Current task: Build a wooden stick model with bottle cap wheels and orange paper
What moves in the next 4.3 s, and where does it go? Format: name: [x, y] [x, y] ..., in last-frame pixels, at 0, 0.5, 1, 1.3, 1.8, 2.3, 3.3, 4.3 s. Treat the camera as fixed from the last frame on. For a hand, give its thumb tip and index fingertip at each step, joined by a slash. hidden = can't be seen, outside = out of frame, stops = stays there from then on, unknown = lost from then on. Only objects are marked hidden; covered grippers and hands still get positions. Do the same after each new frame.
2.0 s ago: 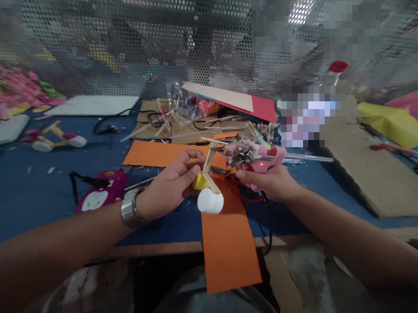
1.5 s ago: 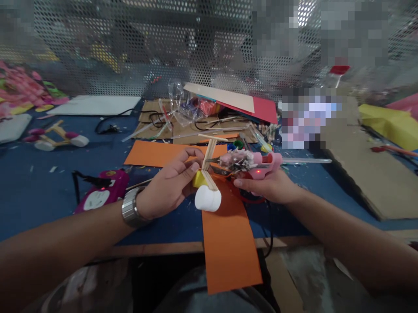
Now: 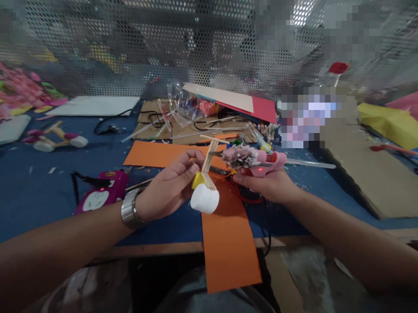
wooden stick model with yellow and white bottle cap wheels: [206, 178] [207, 181] [204, 177] [201, 177] [205, 182] [197, 161] [191, 162] [187, 155]
pink hot glue gun: [261, 162] [269, 162] [254, 167] [253, 170] [263, 163] [263, 155] [253, 150] [254, 150]
left hand: [208, 166]/[201, 163] [209, 168]/[204, 167] [209, 167]/[201, 161] [208, 169]/[202, 159] [210, 170]/[204, 161] [192, 153]/[189, 152] [187, 157]/[180, 151] [184, 147]/[176, 144]
right hand: [228, 179]/[234, 179] [233, 172]/[236, 174] [225, 185]/[219, 171] [225, 191]/[215, 173] [229, 182]/[221, 163] [236, 159]/[236, 164] [233, 164]/[233, 160] [235, 169]/[236, 162]

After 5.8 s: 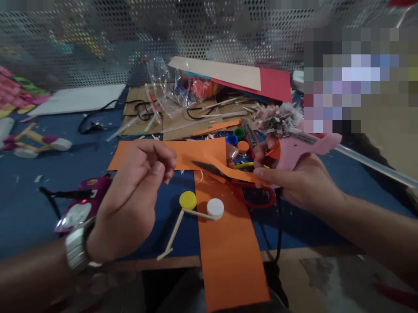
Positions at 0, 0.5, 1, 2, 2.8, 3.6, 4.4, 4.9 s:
wooden stick model with yellow and white bottle cap wheels: [189, 211] [189, 211] [199, 191] [202, 181] [198, 186] [198, 182] [193, 181] [197, 186]
pink hot glue gun: [295, 148] [303, 155] [300, 158] [294, 163] [289, 164] [290, 160] [281, 155] [341, 176]
narrow orange paper strip: [235, 173] [235, 179] [228, 182] [224, 181] [220, 184] [204, 193] [200, 192] [208, 187]
left hand: [173, 162]/[174, 161] [170, 253]/[160, 256] [175, 203]/[169, 214] [181, 158]/[194, 161] [183, 169]/[202, 176] [174, 184]/[193, 178] [182, 190]/[192, 149] [192, 190]/[195, 182]
right hand: [251, 170]/[260, 157] [252, 177]/[258, 162] [249, 181]/[254, 171] [242, 179]/[258, 171] [241, 182]/[252, 179] [244, 168]/[250, 173] [270, 155]/[268, 159] [330, 171]/[321, 176]

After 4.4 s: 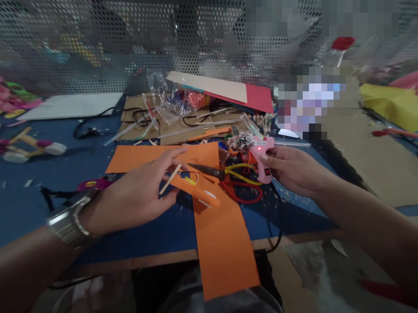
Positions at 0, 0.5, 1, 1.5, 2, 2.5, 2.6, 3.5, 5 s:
wooden stick model with yellow and white bottle cap wheels: [189, 182] [192, 186] [203, 186] [214, 205] [220, 217] [219, 216] [220, 216] [221, 216] [214, 199]
pink hot glue gun: [261, 153] [308, 170] [299, 175] stops
narrow orange paper strip: [195, 190] [203, 186] [216, 182] [230, 200] [229, 213] [227, 213] [227, 212] [225, 212] [215, 189]
left hand: [180, 189]/[188, 152] [188, 188]/[191, 182] [202, 202]/[196, 190] [209, 222]/[206, 207] [211, 230]/[212, 219] [213, 231]/[210, 221] [213, 232]/[211, 221] [213, 225]/[213, 219] [209, 213]/[203, 198]
right hand: [254, 155]/[254, 160] [302, 168]/[298, 173] unknown

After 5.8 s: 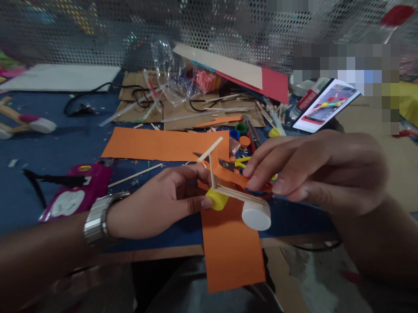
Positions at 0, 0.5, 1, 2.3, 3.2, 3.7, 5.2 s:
wooden stick model with yellow and white bottle cap wheels: [221, 191] [221, 190] [221, 191] [226, 204] [226, 205] [223, 209] [228, 209]
narrow orange paper strip: [238, 179] [248, 177] [260, 179] [248, 204] [247, 206] [246, 219] [323, 157]
left hand: [220, 207]/[213, 189] [219, 208]/[212, 192] [220, 207]/[213, 190] [222, 221]/[219, 201] [223, 217]/[220, 202] [224, 218]/[219, 200] [223, 217]/[217, 205]
right hand: [283, 212]/[281, 204] [292, 199]/[290, 187] [291, 212]/[263, 178] [241, 187]/[224, 190] [236, 192]/[229, 197] [235, 188]/[231, 201] [266, 176]/[276, 160]

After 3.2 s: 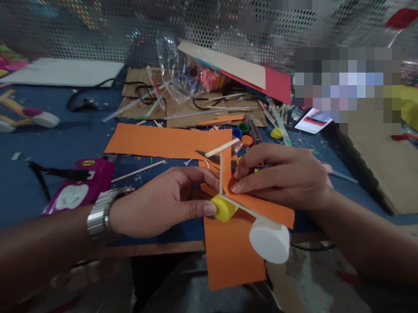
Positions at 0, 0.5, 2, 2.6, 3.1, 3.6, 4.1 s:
narrow orange paper strip: [250, 203] [249, 215] [328, 154] [324, 197] [291, 210] [279, 214] [251, 215]
left hand: [226, 213]/[223, 198] [227, 214]/[221, 197] [226, 212]/[220, 201] [225, 214]/[219, 203] [224, 217]/[221, 206] [222, 214]/[219, 200] [222, 193]/[236, 183]
right hand: [239, 188]/[232, 193] [238, 184]/[234, 197] [271, 172]/[282, 157] [273, 201]/[276, 183] [261, 191]/[262, 194] [252, 190]/[251, 196] [241, 192]/[236, 194]

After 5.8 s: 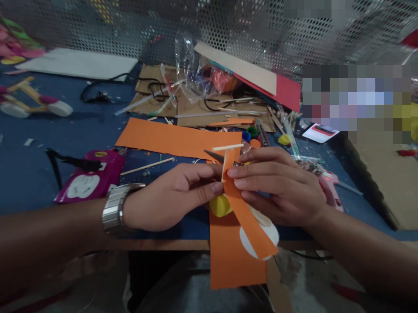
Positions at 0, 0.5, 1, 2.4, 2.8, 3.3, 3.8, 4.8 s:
wooden stick model with yellow and white bottle cap wheels: [225, 203] [222, 203] [229, 205] [231, 208] [231, 207] [231, 209] [232, 210] [228, 208]
narrow orange paper strip: [244, 213] [236, 218] [257, 226] [267, 234] [285, 246] [278, 241] [275, 238] [257, 230]
left hand: [244, 193]/[238, 195] [239, 190]/[243, 191] [232, 189]/[236, 197] [242, 195]/[248, 196] [237, 194]/[233, 202] [243, 197]/[238, 201] [241, 198]/[238, 202] [236, 192]/[252, 196]
right hand: [239, 193]/[234, 190] [241, 196]/[235, 198] [246, 193]/[242, 198] [253, 191]/[245, 202] [252, 195]/[251, 210] [252, 194]/[246, 210] [247, 194]/[245, 207] [244, 191]/[238, 201]

